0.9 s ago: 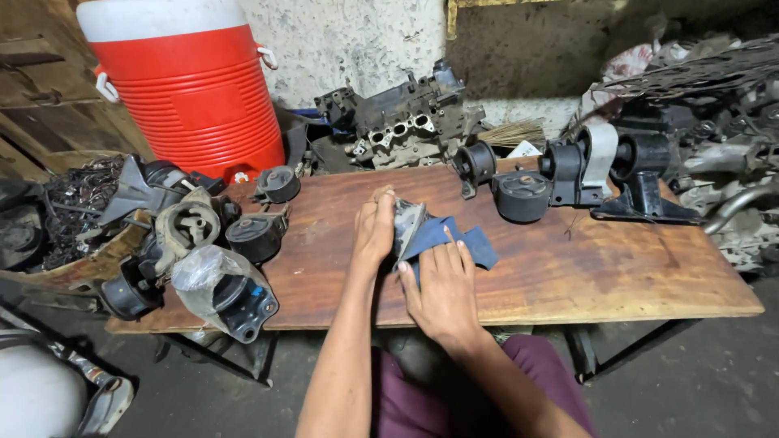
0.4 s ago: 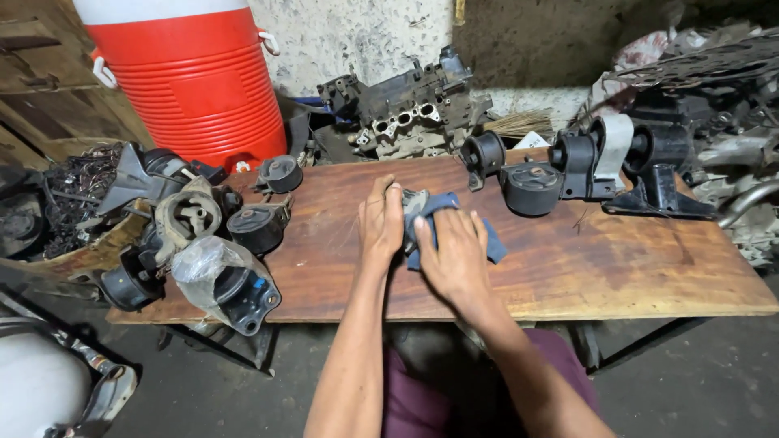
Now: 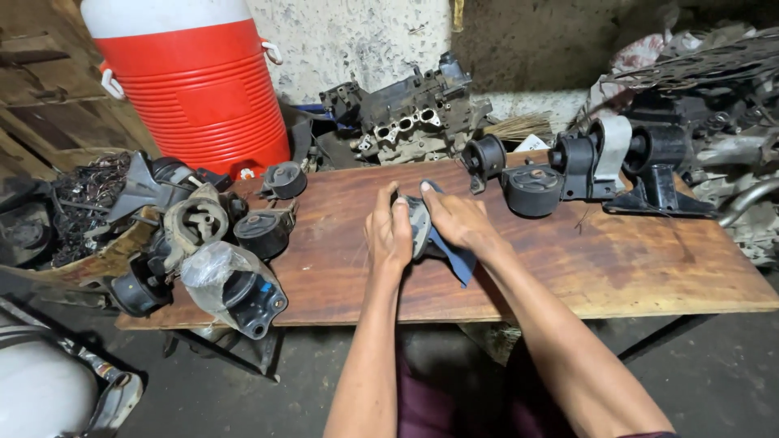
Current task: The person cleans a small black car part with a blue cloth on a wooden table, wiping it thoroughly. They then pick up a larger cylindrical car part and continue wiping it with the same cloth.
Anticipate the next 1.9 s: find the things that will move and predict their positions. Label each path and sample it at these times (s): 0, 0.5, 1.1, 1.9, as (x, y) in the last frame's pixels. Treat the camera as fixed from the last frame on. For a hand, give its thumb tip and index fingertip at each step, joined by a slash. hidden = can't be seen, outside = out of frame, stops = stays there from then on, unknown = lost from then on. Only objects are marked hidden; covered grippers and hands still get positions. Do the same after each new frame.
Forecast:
blue cloth: (453, 252) (454, 228) (457, 236) (456, 254)
right hand: (423, 188)/(427, 211) (415, 242)/(436, 235) (413, 259)/(432, 259) (422, 181)/(428, 211)

